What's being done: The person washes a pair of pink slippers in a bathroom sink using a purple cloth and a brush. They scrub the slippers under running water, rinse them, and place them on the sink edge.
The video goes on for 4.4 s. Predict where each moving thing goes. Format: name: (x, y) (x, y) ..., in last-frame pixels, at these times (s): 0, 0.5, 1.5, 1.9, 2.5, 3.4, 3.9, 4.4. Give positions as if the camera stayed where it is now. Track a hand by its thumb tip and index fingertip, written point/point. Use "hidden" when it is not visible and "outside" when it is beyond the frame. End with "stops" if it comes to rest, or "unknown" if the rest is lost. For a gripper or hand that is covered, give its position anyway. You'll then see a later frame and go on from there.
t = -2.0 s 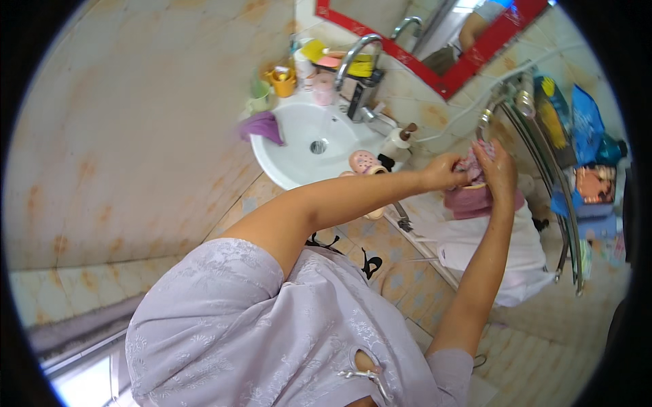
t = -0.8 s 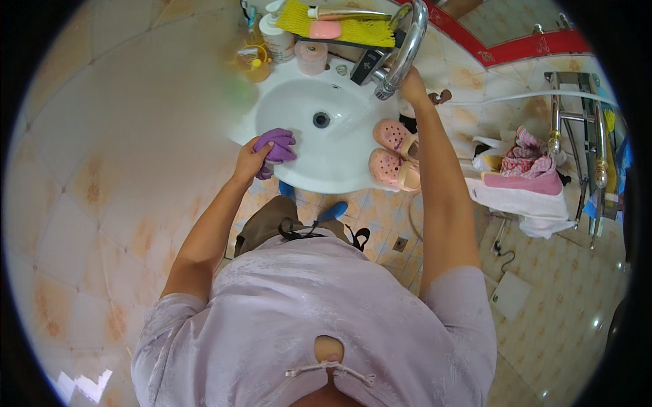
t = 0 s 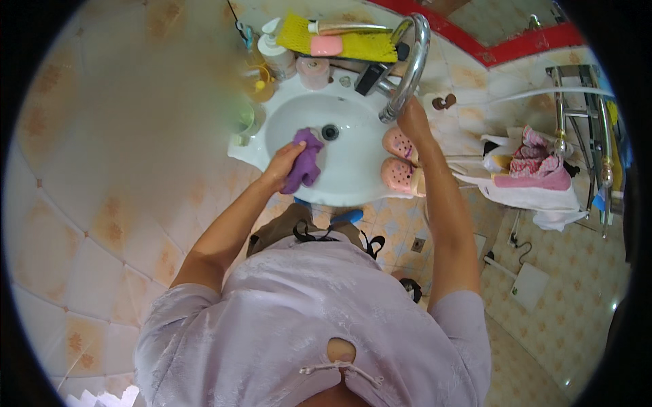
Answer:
purple cloth: (304, 162) (324, 146) stops
clear jar of pink powder: (314, 73) (314, 73) (343, 182) (368, 163) (349, 153) (398, 148) (432, 158) (441, 168)
clear jar lid: (314, 66) (314, 66) (335, 174) (285, 160) (260, 208) (258, 197) (268, 193) (271, 194)
left hand: (304, 144)/(311, 147) (306, 153)/(302, 151) (342, 184)/(351, 156) (273, 135)/(288, 138) (223, 203)/(240, 192) (237, 186)/(253, 177) (246, 177)/(261, 170) (251, 178)/(267, 171)
right hand: (399, 106)/(394, 94) (327, 120)/(345, 97) (335, 202)/(335, 157) (363, 180)/(380, 145) (353, 169)/(356, 130) (389, 168)/(410, 131) (424, 171)/(446, 144) (433, 178)/(458, 156)

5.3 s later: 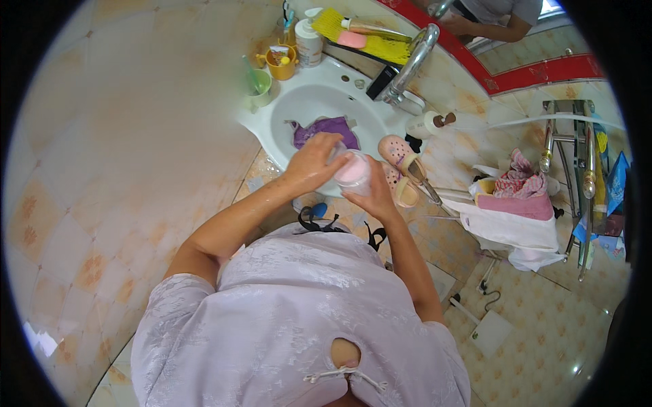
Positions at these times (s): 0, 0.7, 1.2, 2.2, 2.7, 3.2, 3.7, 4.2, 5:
purple cloth: (326, 129) (326, 129) (326, 129) (316, 126) (331, 139) (321, 147) (327, 130) (330, 147) (330, 129)
clear jar of pink powder: (352, 173) (310, 125) (333, 62) (331, 67) stops
clear jar lid: (337, 155) (309, 114) (335, 56) (333, 62) stops
left hand: (346, 158)/(337, 138) (312, 146)/(314, 98) (277, 154)/(277, 146) (318, 119)/(331, 123) (324, 125)/(333, 129) (321, 131)/(326, 137) (327, 129)/(333, 130) (318, 128)/(327, 132) (317, 124)/(317, 117)
right hand: (346, 194)/(366, 158) (316, 154)/(316, 121) (322, 77)/(343, 65) (306, 133)/(311, 136) (334, 115)/(331, 126) (332, 119)/(332, 125) (304, 133)/(307, 133) (337, 122)/(335, 131) (338, 124)/(344, 122)

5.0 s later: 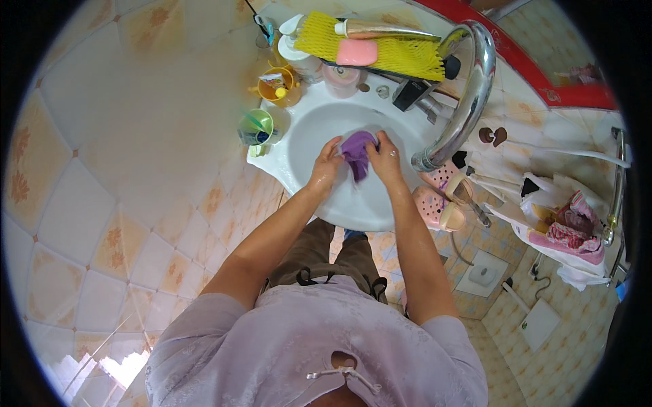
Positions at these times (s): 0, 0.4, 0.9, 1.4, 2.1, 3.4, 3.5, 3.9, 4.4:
purple cloth: (358, 153) (358, 176) (352, 184) (349, 161) (368, 171) (327, 115) (311, 124) (377, 126) (312, 121)
left hand: (342, 151)/(341, 139) (345, 157)/(356, 159) (347, 153)/(363, 161) (343, 152)/(353, 160) (359, 147)/(368, 155) (303, 179)/(297, 154) (302, 179)/(294, 155) stops
right hand: (366, 143)/(373, 138) (354, 142)/(358, 155) (365, 157)/(358, 155) (324, 184)/(329, 174) (374, 163)/(370, 160) (322, 120)/(330, 115) (301, 136)/(312, 124) (373, 119)/(379, 118) (304, 138)/(312, 122)

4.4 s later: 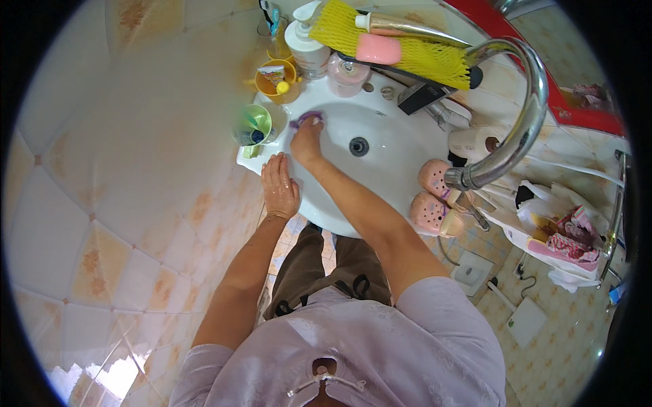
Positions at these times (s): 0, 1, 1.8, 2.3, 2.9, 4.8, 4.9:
purple cloth: (307, 120) (375, 151) (300, 201) (319, 193) (262, 129) (350, 112) (336, 113)
green cup with toothbrush: (255, 125) (255, 125) (255, 125) (251, 127) (232, 227) (250, 124) (250, 124)
left hand: (291, 182)/(284, 157) (288, 178)/(284, 155) (286, 175)/(280, 161) (258, 148)/(248, 146) (245, 242)/(250, 241) (251, 223)/(250, 213) (254, 222)/(253, 212)
right hand: (297, 137)/(305, 120) (364, 170)/(369, 151) (310, 214)/(298, 196) (330, 203)/(316, 184) (268, 144)/(255, 134) (356, 115)/(363, 115) (343, 113)/(353, 112)

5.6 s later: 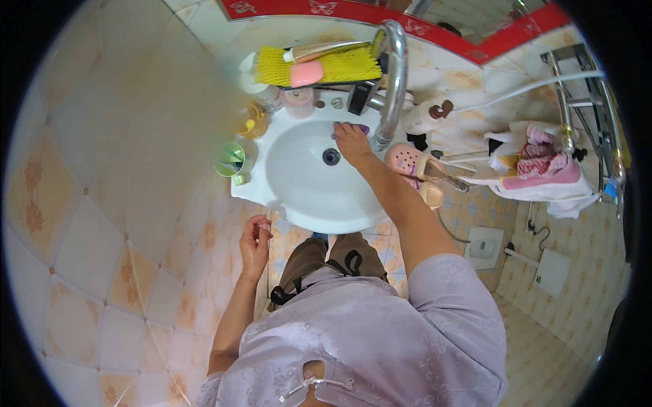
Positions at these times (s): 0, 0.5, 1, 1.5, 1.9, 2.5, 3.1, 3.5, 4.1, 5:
purple cloth: (351, 129) (367, 166) (316, 203) (303, 204) (305, 219) (353, 167) (363, 211) (403, 200) (441, 174) (417, 144)
pair of pink slippers with brush: (416, 173) (416, 173) (416, 173) (411, 176) (348, 184) (311, 174) stops
left hand: (265, 225)/(265, 217) (266, 225)/(267, 217) (306, 219)/(295, 194) (303, 201)/(301, 191) (300, 218)/(297, 208) (348, 205)/(337, 186) (323, 216)/(324, 208) (341, 214)/(342, 207) (412, 155)/(419, 144) (429, 133)/(409, 102)
right hand: (340, 144)/(336, 137) (354, 173)/(358, 165) (310, 201)/(312, 187) (435, 182)/(427, 168) (356, 188)/(356, 167) (354, 176)/(349, 157) (378, 215)/(371, 207) (412, 216)/(403, 200) (444, 173)/(444, 167) (415, 138)/(424, 116)

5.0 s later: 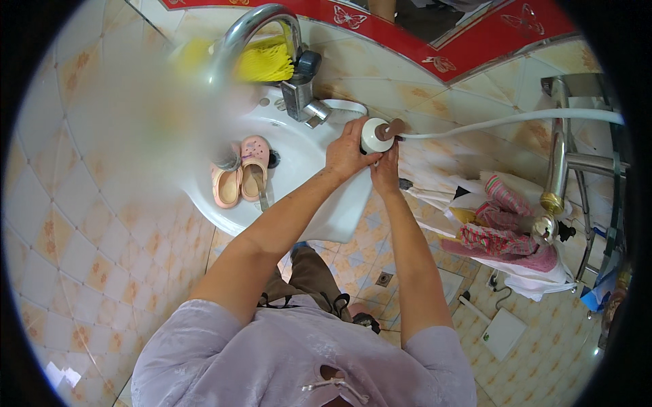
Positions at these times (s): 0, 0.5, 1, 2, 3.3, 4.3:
purple cloth: (368, 167) (357, 146) (355, 140) (313, 140) (346, 225) (324, 192)
white bottle with brown pump: (377, 136) (300, 202) (262, 210) (249, 224) (373, 138) (369, 138)
black scrunchie: (365, 153) (312, 188) (257, 229) (243, 241) hidden (281, 195)
left hand: (379, 158)/(364, 117) (309, 218)/(296, 183) (277, 225)/(257, 194) (264, 239)/(243, 206) (372, 160)/(363, 123) (277, 195)/(281, 189)
right hand: (371, 160)/(388, 138) (352, 158)/(357, 141) (363, 144)/(363, 131) (313, 154)/(314, 130) (352, 236)/(358, 214) (333, 202)/(331, 182)

